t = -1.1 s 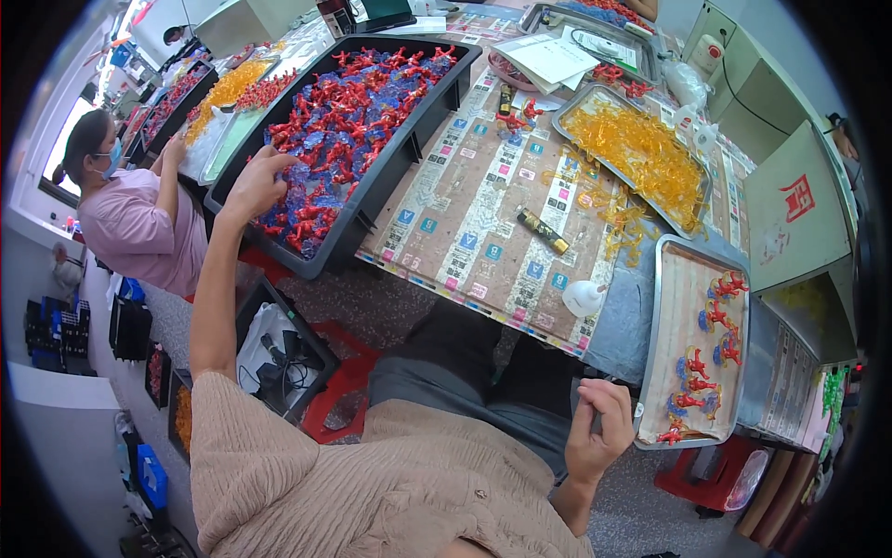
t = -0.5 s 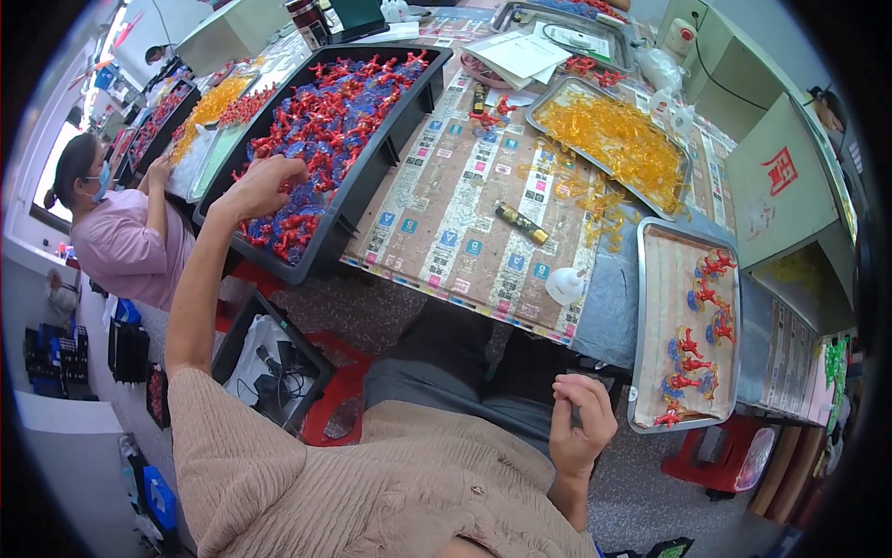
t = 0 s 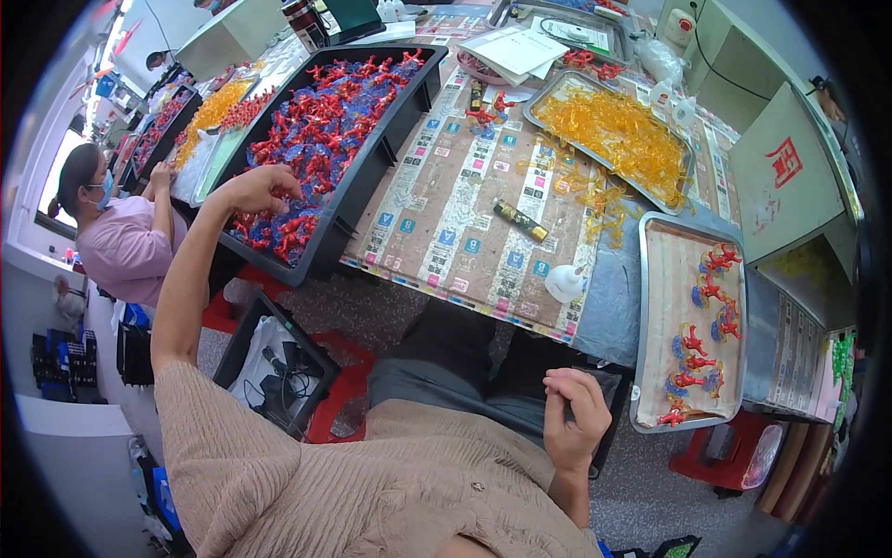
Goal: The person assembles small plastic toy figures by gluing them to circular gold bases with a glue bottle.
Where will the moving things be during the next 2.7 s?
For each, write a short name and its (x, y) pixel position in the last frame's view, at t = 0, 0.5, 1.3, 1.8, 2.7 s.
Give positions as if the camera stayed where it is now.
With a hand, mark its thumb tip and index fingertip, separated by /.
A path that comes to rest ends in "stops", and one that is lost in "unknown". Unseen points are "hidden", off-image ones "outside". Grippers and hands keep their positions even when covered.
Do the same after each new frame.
red toy figure on blue base: (283, 191) (303, 171) (507, 329) (493, 317) (491, 316)
white glue bottle: (564, 283) (564, 283) (564, 283) (564, 283) (578, 328)
left hand: (283, 211)/(293, 199) (290, 180)/(298, 175) (486, 328)/(500, 309) (483, 324)/(494, 310) (495, 345)/(494, 308)
right hand: (558, 386)/(553, 381) (546, 382)/(545, 375) (524, 353)/(517, 345) (520, 345)/(532, 330) (565, 330)/(593, 302)

